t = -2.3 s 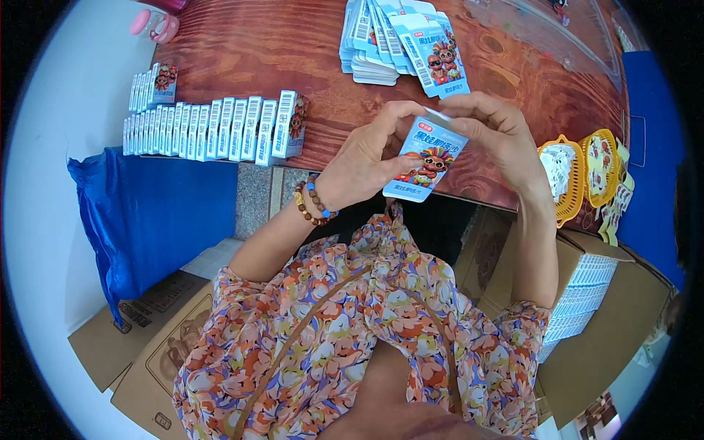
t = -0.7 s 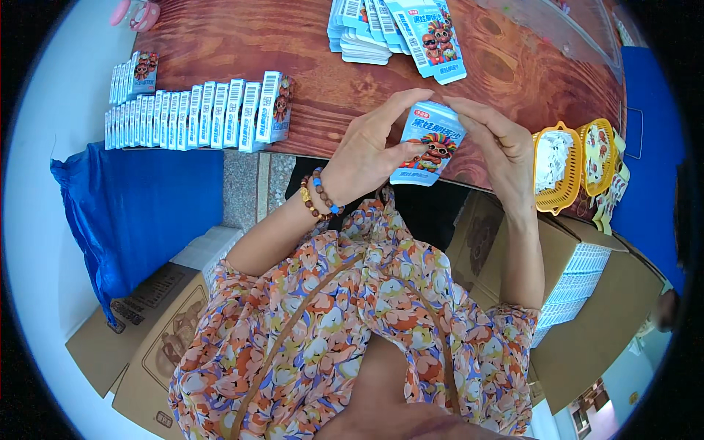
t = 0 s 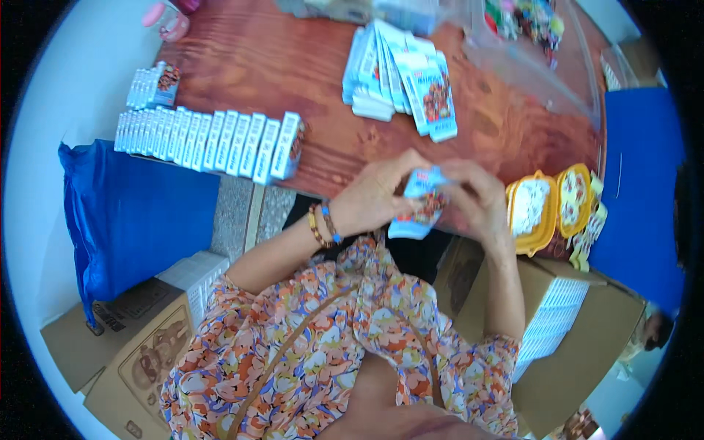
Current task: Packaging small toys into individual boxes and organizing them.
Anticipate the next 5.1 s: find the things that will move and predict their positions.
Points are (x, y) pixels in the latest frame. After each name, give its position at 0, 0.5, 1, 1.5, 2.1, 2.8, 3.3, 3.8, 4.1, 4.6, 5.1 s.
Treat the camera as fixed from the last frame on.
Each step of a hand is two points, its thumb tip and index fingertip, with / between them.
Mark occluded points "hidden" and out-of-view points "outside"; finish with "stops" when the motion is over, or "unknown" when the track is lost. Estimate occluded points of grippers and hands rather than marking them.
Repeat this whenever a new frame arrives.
blue cartoon toy box: (419, 202) (405, 130) (381, 128) (384, 105) (396, 106) (421, 126) (437, 176) (434, 174) (432, 171) (430, 175) (438, 162)
pink cartoon card packet: hidden hidden hidden outside (468, 59) hidden hidden hidden hidden hidden hidden
small red plastic toy: (492, 22) (492, 22) (492, 22) (492, 22) (492, 22) (492, 22) (492, 22) (491, 11) (523, 15) (517, 51) (471, 101)
small blue plastic toy: hidden (512, 50) (512, 50) (512, 50) (512, 50) (512, 50) (512, 50) (512, 50) (512, 50) (508, 62) (471, 121)
left hand: (421, 204)/(426, 167) (413, 142)/(375, 73) (394, 168)/(361, 91) (397, 139)/(362, 82) (402, 138)/(371, 81) (416, 159)/(403, 88) (430, 204)/(432, 142) (424, 205)/(427, 138) (425, 203)/(424, 136) (424, 206)/(422, 139) (431, 190)/(423, 131)
right hand: (444, 187)/(442, 173) (402, 114)/(388, 117) (424, 9)/outside outside (498, 44)/(491, 36) (465, 107)/(456, 83) (515, 37)/(513, 35) (502, 45)/(505, 46) (526, 40)/(533, 44) (514, 62)/(516, 61) (476, 127)/(471, 113)

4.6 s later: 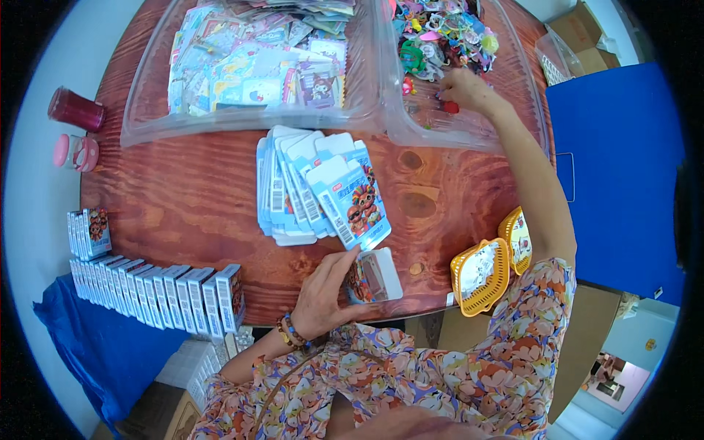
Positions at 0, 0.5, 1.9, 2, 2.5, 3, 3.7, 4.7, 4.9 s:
blue cartoon toy box: (372, 277) (377, 266) (393, 287) (395, 286) (407, 285) (430, 280) (434, 276) (407, 274) (405, 277)
small red plastic toy: (450, 107) (391, 285) hidden hidden hidden hidden hidden hidden hidden
small blue plastic toy: (439, 97) (402, 232) hidden hidden hidden hidden hidden hidden hidden
small white sachet: hidden hidden hidden (473, 243) (486, 251) (457, 282) (473, 282) hidden hidden
left hand: (373, 305)/(356, 244) (376, 290)/(354, 242) (388, 310)/(384, 265) (389, 308)/(386, 263) (397, 305)/(401, 261) (417, 299)/(425, 258) (421, 297)/(425, 254) (405, 297)/(399, 250) (403, 299)/(396, 252)
right hand: (446, 95)/(447, 92) (408, 244)/(400, 230) (472, 242)/(475, 243) (478, 241)/(480, 244) (491, 250)/(490, 246) (467, 276)/(470, 271) (483, 277)/(477, 269) (533, 211)/(531, 211) (526, 217)/(526, 212)

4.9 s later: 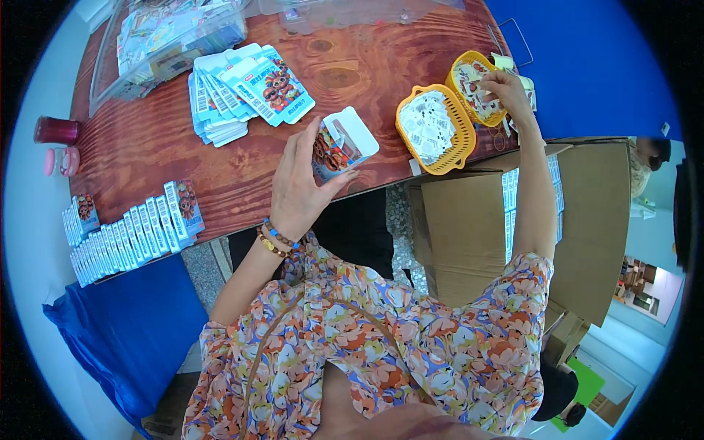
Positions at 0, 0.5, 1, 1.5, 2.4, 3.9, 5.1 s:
blue cartoon toy box: (341, 144) (339, 138) (308, 131) (310, 149) (310, 186) (313, 195) (313, 192)
small yellow-backed sticker: (477, 88) (438, 84) (314, 119) hidden hidden hidden hidden
left hand: (352, 173)/(318, 118) (349, 166)/(316, 114) (331, 156)/(284, 112) (311, 160)/(295, 119) (309, 192)/(295, 156) (312, 198)/(303, 151) (311, 194)/(305, 158)
right hand: (482, 84)/(482, 82) (451, 80)/(449, 78) (357, 128)/(352, 111) (343, 139)/(335, 120) (329, 151)/(321, 148) (333, 169)/(322, 159) (344, 176)/(326, 157)

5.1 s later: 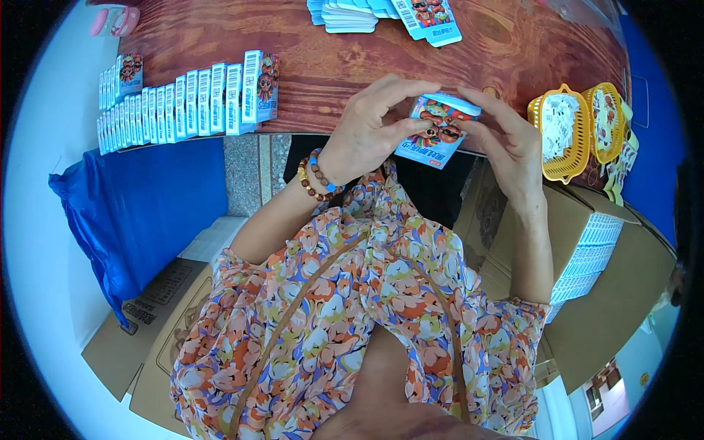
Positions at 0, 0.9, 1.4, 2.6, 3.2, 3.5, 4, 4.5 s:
blue cartoon toy box: (436, 130) (439, 137) (436, 140) (277, 91) stops
blue cartoon toy box: (427, 13) (427, 13) (427, 13) (431, 20) (456, 95) (447, 78) (444, 101) (437, 115)
left hand: (425, 129)/(436, 89) (425, 134)/(445, 96) (428, 135)/(441, 106) (383, 82)/(360, 36) (426, 125)/(410, 42) (424, 114)/(404, 45) (415, 107)/(410, 62) (405, 122)/(417, 71)
right hand: (468, 129)/(459, 100) (476, 124)/(463, 105) (467, 137)/(459, 113) (466, 68)/(462, 36) (468, 71)/(459, 63) (467, 65)/(460, 56) (460, 98)/(463, 73) (466, 98)/(464, 85)

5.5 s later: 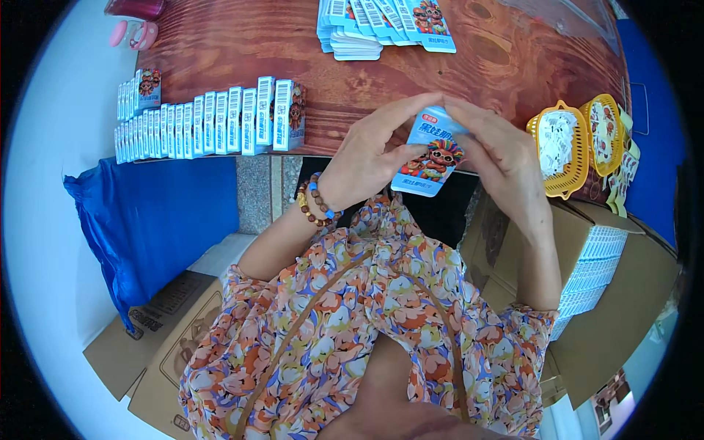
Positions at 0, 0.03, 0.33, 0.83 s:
blue cartoon toy box: (430, 152) (430, 152) (435, 149) (467, 119)
left hand: (424, 152)/(433, 94) (424, 151)/(436, 95) (427, 147)/(434, 100) (417, 113)/(407, 58)
right hand: (466, 135)/(452, 106) (465, 137)/(451, 106) (464, 140)/(462, 109) (501, 94)/(495, 90)

